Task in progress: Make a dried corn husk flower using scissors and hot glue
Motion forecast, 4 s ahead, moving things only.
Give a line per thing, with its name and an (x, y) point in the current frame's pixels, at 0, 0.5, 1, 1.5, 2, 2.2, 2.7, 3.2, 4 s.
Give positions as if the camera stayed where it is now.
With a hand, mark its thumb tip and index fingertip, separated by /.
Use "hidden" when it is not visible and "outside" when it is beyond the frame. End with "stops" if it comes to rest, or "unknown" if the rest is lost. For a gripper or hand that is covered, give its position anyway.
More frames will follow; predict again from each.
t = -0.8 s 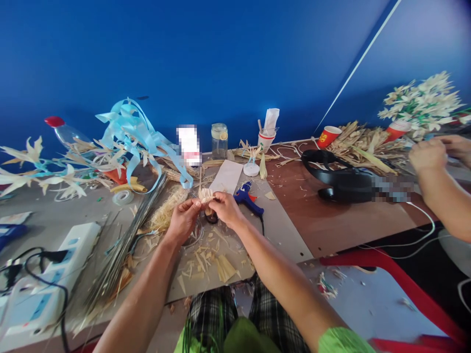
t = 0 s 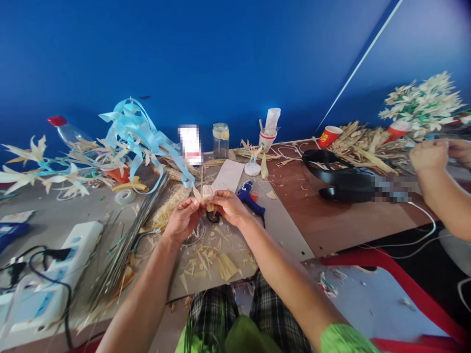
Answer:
right hand: (208, 200)/(215, 203) (206, 201)/(212, 206) (204, 203)/(213, 206) (216, 186)/(217, 191) (202, 203)/(206, 206) (204, 203)/(206, 207) (209, 201)/(210, 204) (214, 198)/(217, 200) (218, 195)/(219, 197)

